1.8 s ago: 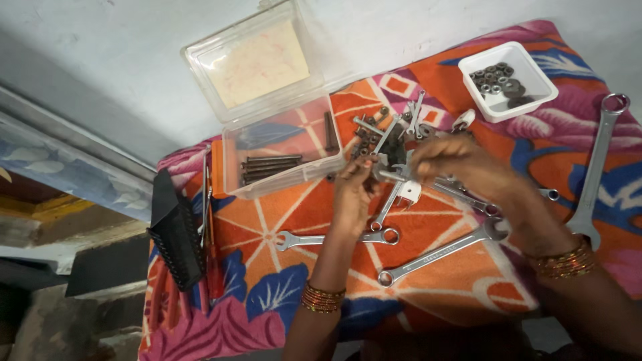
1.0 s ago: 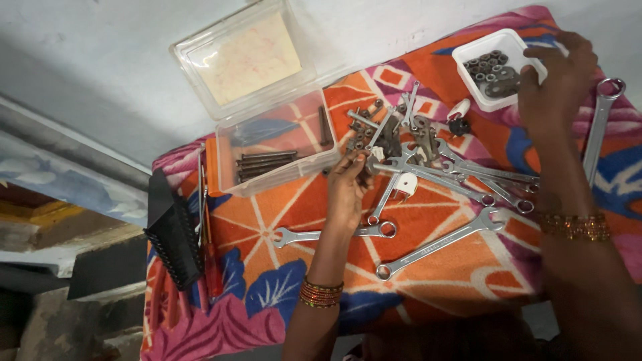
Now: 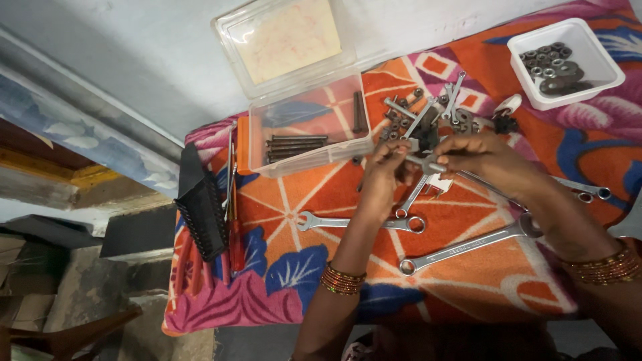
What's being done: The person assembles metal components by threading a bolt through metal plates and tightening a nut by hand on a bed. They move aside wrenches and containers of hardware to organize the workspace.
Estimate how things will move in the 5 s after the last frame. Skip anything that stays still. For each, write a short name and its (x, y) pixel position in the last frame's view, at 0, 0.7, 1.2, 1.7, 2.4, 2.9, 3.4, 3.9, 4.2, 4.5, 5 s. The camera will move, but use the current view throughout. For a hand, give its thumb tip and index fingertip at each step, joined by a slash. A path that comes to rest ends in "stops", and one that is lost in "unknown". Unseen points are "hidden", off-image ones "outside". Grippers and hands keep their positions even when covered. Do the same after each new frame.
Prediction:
silver bolt: (417, 160) (409, 140) (380, 120) (332, 129) (324, 122) hidden hidden hidden hidden hidden hidden
dark metal washer: (430, 163) (569, 70) hidden hidden hidden hidden hidden hidden hidden hidden hidden
small silver combination wrench: (418, 187) (418, 187) (418, 187) (418, 187) (418, 187) (418, 187) (424, 177) (408, 147) (426, 161) (425, 170) (423, 175)
left hand: (401, 149)/(411, 148) (392, 142)/(394, 144) (378, 145)/(379, 139) (321, 135)/(324, 128) (330, 119)/(331, 113) (419, 172)/(415, 166) (426, 186)/(420, 179) (402, 168)/(397, 163) (418, 176)/(413, 171) (415, 168)/(410, 163) (386, 165)/(379, 162)
right hand: (444, 164)/(433, 160) (576, 91)/(578, 83) (544, 98)/(543, 93) (517, 112)/(515, 110) (511, 115)/(509, 112) (470, 125)/(474, 129) (449, 145)/(448, 138) (485, 118)/(490, 116) (492, 144)/(496, 133) (480, 150)/(481, 136) (472, 151)/(480, 144)

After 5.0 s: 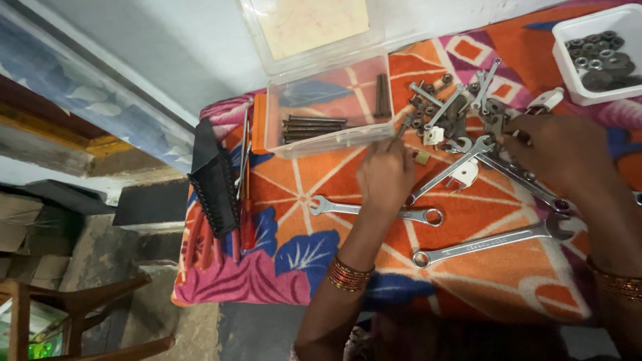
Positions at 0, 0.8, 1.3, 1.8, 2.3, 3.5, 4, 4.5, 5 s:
long dark bolt with nuts: (395, 139) (449, 165) (459, 146) (463, 144) stops
left hand: (409, 153)/(402, 149) (449, 164)/(453, 165) (444, 159)/(457, 163) (447, 160)/(457, 174) (449, 159)/(460, 171) stops
right hand: (504, 143)/(514, 136) (481, 131)/(470, 127) (488, 122)/(472, 124) (479, 131)/(469, 133) (486, 129)/(488, 104) (482, 134)/(495, 101) (487, 137)/(496, 98) (487, 136)/(498, 96) (480, 135)/(491, 100)

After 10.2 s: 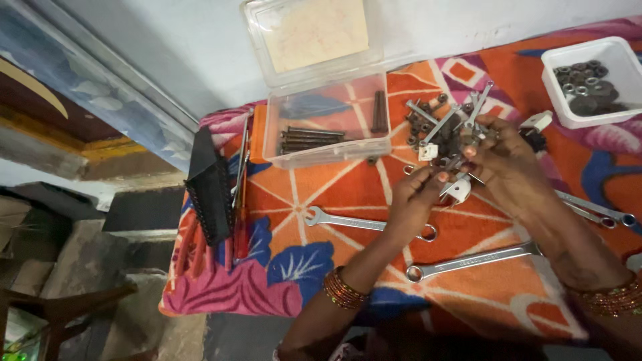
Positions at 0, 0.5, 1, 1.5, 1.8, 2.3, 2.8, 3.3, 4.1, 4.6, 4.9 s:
right hand: (473, 147)/(475, 119) (473, 155)/(476, 127) (470, 155)/(471, 128) (464, 159)/(462, 132) (466, 163)/(464, 132) (467, 162)/(464, 131) (465, 162)/(467, 129) (462, 164)/(465, 134) (469, 162)/(469, 130) (467, 163)/(465, 132) (470, 161)/(471, 128)

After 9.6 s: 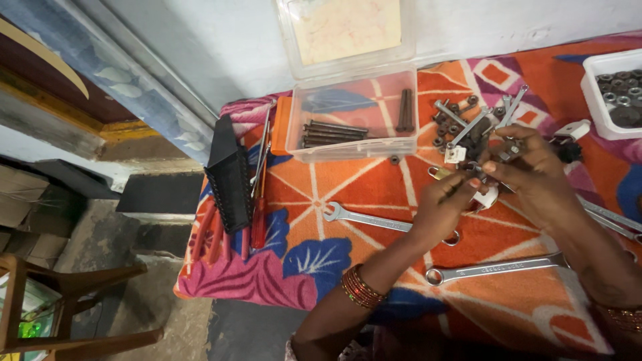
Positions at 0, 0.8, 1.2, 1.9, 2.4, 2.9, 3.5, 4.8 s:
right hand: (491, 167)/(499, 134) (492, 169)/(494, 136) (484, 167)/(488, 139) (488, 166)/(495, 136) (484, 166)/(488, 144) (492, 169)/(501, 139) (489, 171)/(497, 138) (488, 172)/(489, 144)

